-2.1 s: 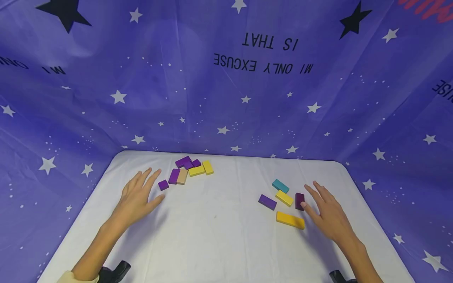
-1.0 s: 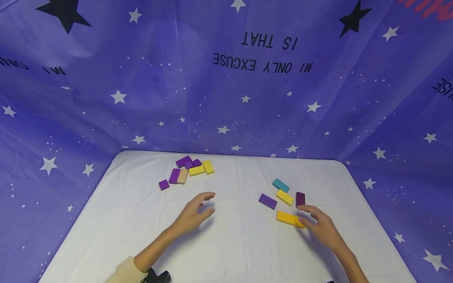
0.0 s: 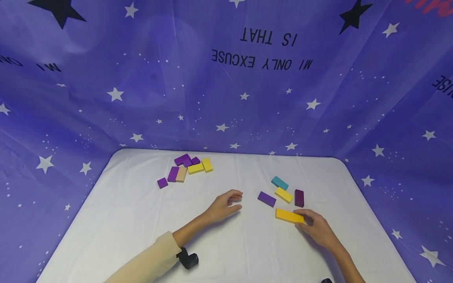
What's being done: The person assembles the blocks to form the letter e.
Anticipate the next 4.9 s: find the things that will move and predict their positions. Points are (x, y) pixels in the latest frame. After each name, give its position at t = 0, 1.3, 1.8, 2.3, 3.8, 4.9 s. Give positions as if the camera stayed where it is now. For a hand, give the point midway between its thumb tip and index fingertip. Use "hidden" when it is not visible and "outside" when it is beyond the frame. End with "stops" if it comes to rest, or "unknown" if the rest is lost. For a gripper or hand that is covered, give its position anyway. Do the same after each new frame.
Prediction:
violet rectangular block: (266, 199) (267, 199) (266, 198) (257, 198) (224, 203) (225, 204)
left hand: (241, 201) (263, 197) (261, 197) (253, 197) (218, 203) (219, 205)

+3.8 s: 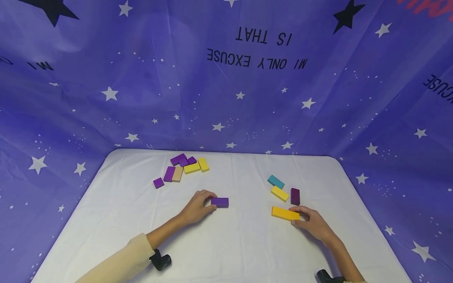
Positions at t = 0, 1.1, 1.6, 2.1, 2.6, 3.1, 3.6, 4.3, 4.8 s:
long orange-yellow block: (285, 214) (279, 213) (258, 206) (245, 203) stops
left hand: (215, 203) (216, 205) (216, 204) (216, 204) (216, 205) (216, 205) (216, 204) (221, 211) (222, 216)
right hand: (290, 217) (284, 216) (262, 208) (250, 205) stops

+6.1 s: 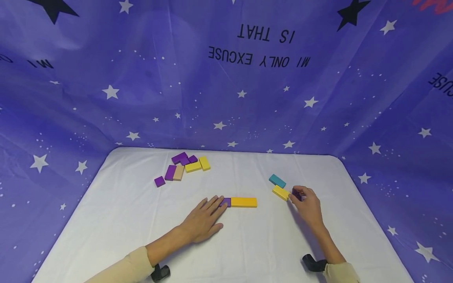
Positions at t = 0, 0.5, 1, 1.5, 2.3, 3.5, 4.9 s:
dark maroon block: (297, 195) (297, 195) (298, 195) (283, 190) (255, 187) (254, 190) (251, 190)
right hand: (292, 193) (298, 200) (300, 201) (285, 195) (257, 192) stops

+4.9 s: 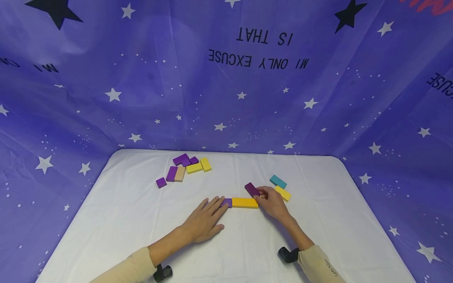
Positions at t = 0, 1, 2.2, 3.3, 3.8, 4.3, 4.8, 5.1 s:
short light yellow block: (283, 193) (283, 193) hidden (282, 192) (276, 188) (260, 181) (246, 179) (242, 178)
right hand: (255, 195) (256, 194) (264, 193) (287, 197) (282, 193) (265, 185) (250, 181) (247, 181)

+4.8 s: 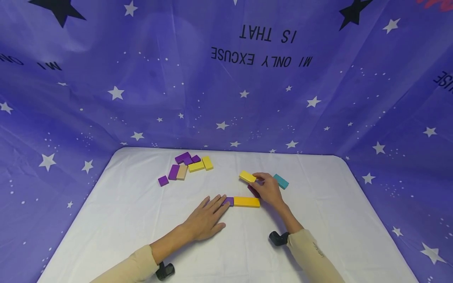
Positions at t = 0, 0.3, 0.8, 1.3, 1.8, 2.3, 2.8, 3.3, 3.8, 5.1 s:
teal block: (281, 181) (281, 181) (281, 181) (281, 181) (281, 181) (281, 181) (281, 181) (281, 181) (280, 182) (270, 177)
right hand: (252, 180) (248, 180) (245, 181) (245, 183) (245, 183) (245, 183) (252, 179) (274, 180) (286, 183) (275, 181)

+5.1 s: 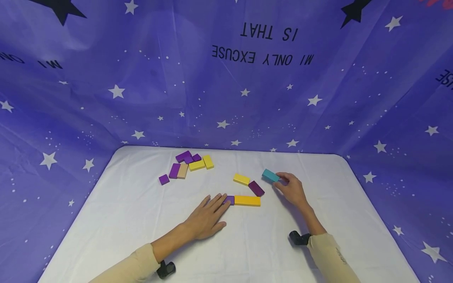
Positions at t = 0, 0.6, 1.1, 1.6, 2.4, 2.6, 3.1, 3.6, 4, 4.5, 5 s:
teal block: (271, 176) (250, 170) (234, 169) (226, 172) (225, 177) stops
right hand: (276, 180) (255, 173) (238, 170) (230, 173) (229, 176) (230, 176) (230, 176) (241, 174) (250, 179) (254, 188) (253, 193)

